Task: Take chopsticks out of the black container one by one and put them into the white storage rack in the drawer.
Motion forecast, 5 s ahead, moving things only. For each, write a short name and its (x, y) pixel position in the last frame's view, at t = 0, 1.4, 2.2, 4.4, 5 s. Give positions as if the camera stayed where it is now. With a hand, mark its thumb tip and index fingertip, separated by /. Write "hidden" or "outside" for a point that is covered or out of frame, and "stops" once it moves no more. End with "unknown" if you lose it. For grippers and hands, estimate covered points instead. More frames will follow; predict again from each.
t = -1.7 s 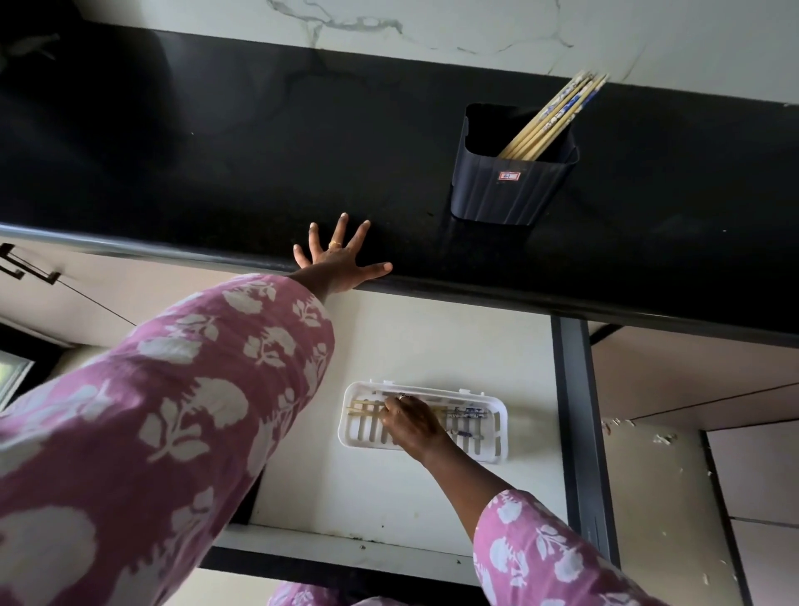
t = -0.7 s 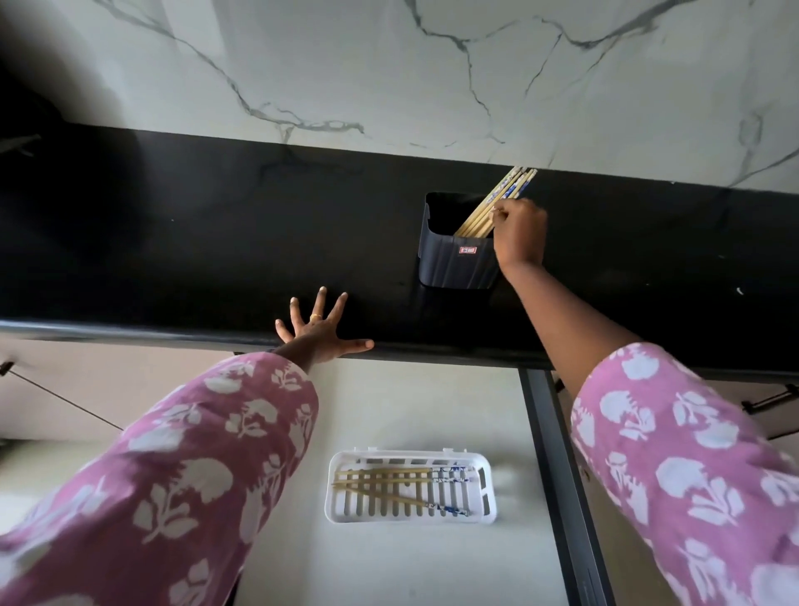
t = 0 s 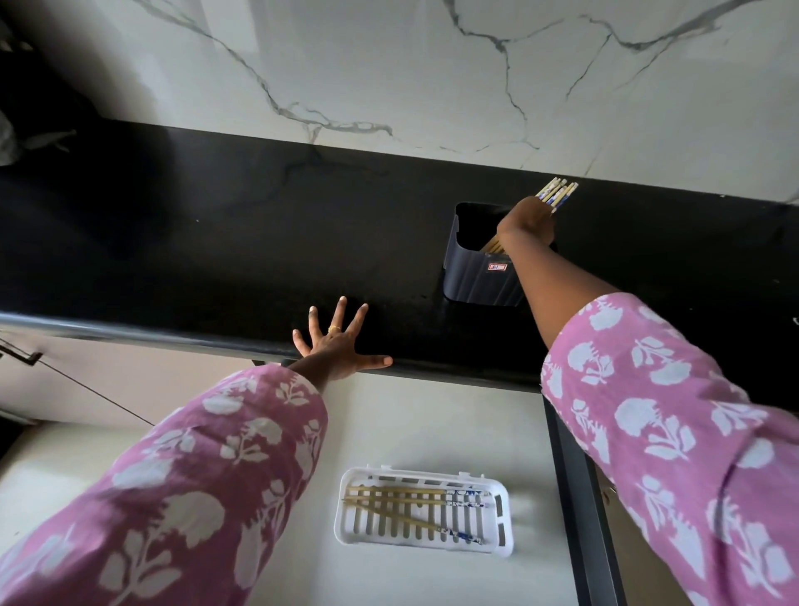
bamboo chopstick with blue-white end: hidden (559, 195) (410, 501) (422, 502) hidden
right hand: (534, 211)/(530, 213) (551, 199)/(552, 205) (425, 498)/(424, 511) (414, 497)/(410, 499) (507, 306)/(501, 299)

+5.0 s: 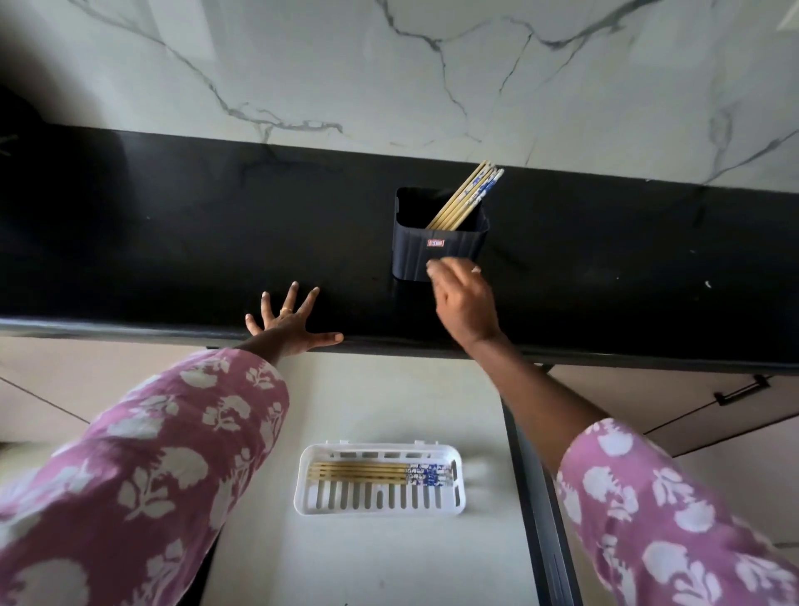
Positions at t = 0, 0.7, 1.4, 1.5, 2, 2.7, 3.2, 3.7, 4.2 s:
bamboo chopstick with blue-white end: hidden hidden hidden hidden (463, 216) (506, 164) (466, 187) (422, 218) (405, 280)
left hand: (343, 340)/(317, 291) (342, 342)/(317, 290) (342, 341)/(316, 290) (342, 340)/(316, 289) (342, 341)/(316, 289) (342, 338)/(312, 291) (419, 192)/(405, 181) (415, 157)/(422, 148) (391, 218)/(392, 211)
right hand: (440, 275)/(433, 269) (462, 213)/(449, 218) (477, 194)/(482, 191) (484, 191)/(495, 186) (476, 187)/(485, 190) (545, 132)/(536, 135) (517, 191)/(514, 195) (453, 247)/(452, 255) (400, 293)/(402, 281)

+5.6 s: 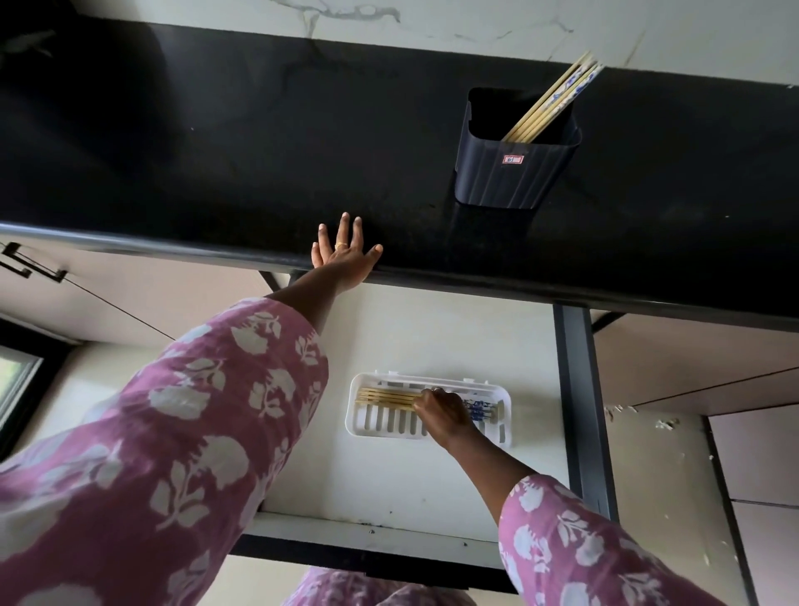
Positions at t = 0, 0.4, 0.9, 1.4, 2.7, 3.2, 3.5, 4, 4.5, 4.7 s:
bamboo chopstick with blue-white end: hidden hidden hidden hidden (546, 113) (592, 76) (587, 77) (487, 247) (428, 389) (423, 412)
left hand: (377, 247)/(357, 220) (379, 246)/(359, 230) (378, 242)/(357, 231) (381, 236)/(370, 207) (390, 244)/(378, 210) (390, 240)/(376, 213) stops
right hand: (439, 410)/(426, 407) (443, 409)/(428, 403) (446, 413)/(435, 411) (492, 246)/(508, 265) (555, 117)/(546, 120) (615, 67)/(606, 69) (611, 105)/(609, 94) (492, 278)/(494, 270) (453, 396)/(443, 393) (453, 413)/(444, 420)

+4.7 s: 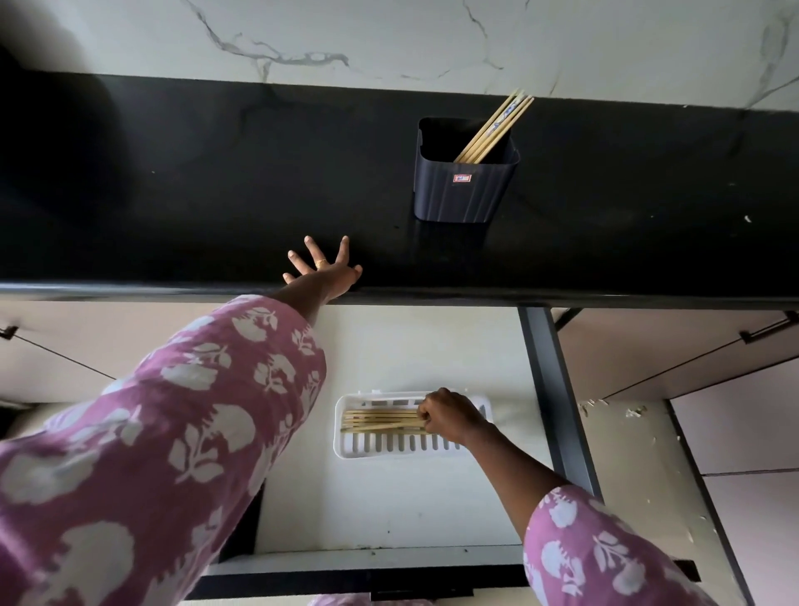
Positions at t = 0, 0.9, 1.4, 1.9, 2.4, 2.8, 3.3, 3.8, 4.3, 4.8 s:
bamboo chopstick with blue-white end: (409, 425) (410, 444) stops
bamboo chopstick with blue-white end: hidden hidden hidden hidden hidden (493, 139) (474, 130) (529, 51) (460, 182) (405, 389)
right hand: (439, 422)/(431, 429) (421, 377)/(428, 380) (503, 169)/(514, 181) (526, 117)/(534, 129) (496, 125)/(507, 124) (503, 117)/(511, 116) (465, 140)/(470, 137) (526, 48)/(527, 46) (458, 181)/(453, 171) (400, 382)/(395, 384)

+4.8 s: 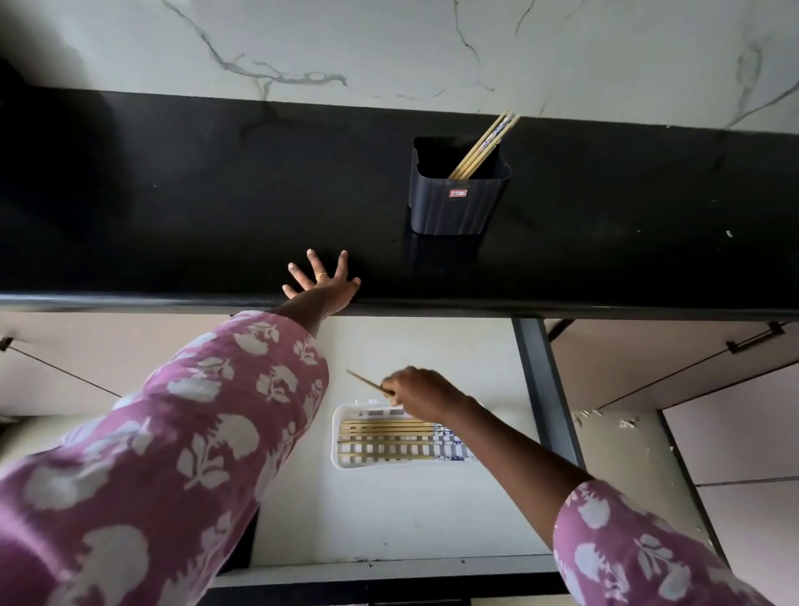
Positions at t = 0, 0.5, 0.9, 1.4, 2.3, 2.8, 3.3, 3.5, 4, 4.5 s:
bamboo chopstick with blue-white end: (402, 400) (407, 437) (408, 438) hidden hidden hidden hidden hidden hidden hidden
bamboo chopstick with blue-white end: hidden hidden hidden hidden hidden (485, 164) (492, 150) (495, 124) (534, 77) (453, 244)
right hand: (398, 392)/(392, 394) (411, 430)/(403, 435) (391, 432)/(388, 434) (410, 370)/(417, 369) (492, 131)/(509, 142) (497, 136)/(504, 142) (504, 135)/(507, 134) (512, 106)/(513, 108) (558, 39)/(563, 35) (458, 218)/(462, 207)

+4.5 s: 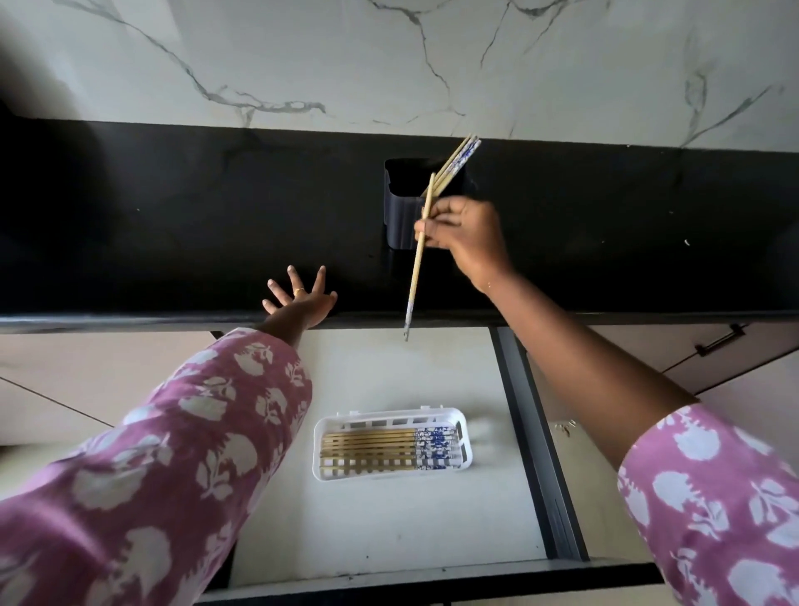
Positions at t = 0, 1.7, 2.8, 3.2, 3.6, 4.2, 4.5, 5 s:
bamboo chopstick with blue-white end: (419, 255) (387, 447) hidden hidden hidden hidden hidden hidden
bamboo chopstick with blue-white end: hidden hidden hidden hidden (446, 182) (465, 139) (487, 124) (453, 186)
left hand: (336, 293)/(323, 274) (334, 290)/(323, 273) (334, 290)/(317, 267) (335, 292)/(324, 278) (333, 290)/(318, 266) (333, 291)/(322, 272) (335, 293)/(321, 273) (395, 198)/(387, 192)
right hand: (422, 231)/(426, 221) (349, 439)/(353, 436) (467, 151)/(474, 157) (456, 151)/(478, 162) (455, 158)/(459, 160) (485, 105)/(482, 106) (521, 87)/(521, 83) (508, 182)/(510, 190)

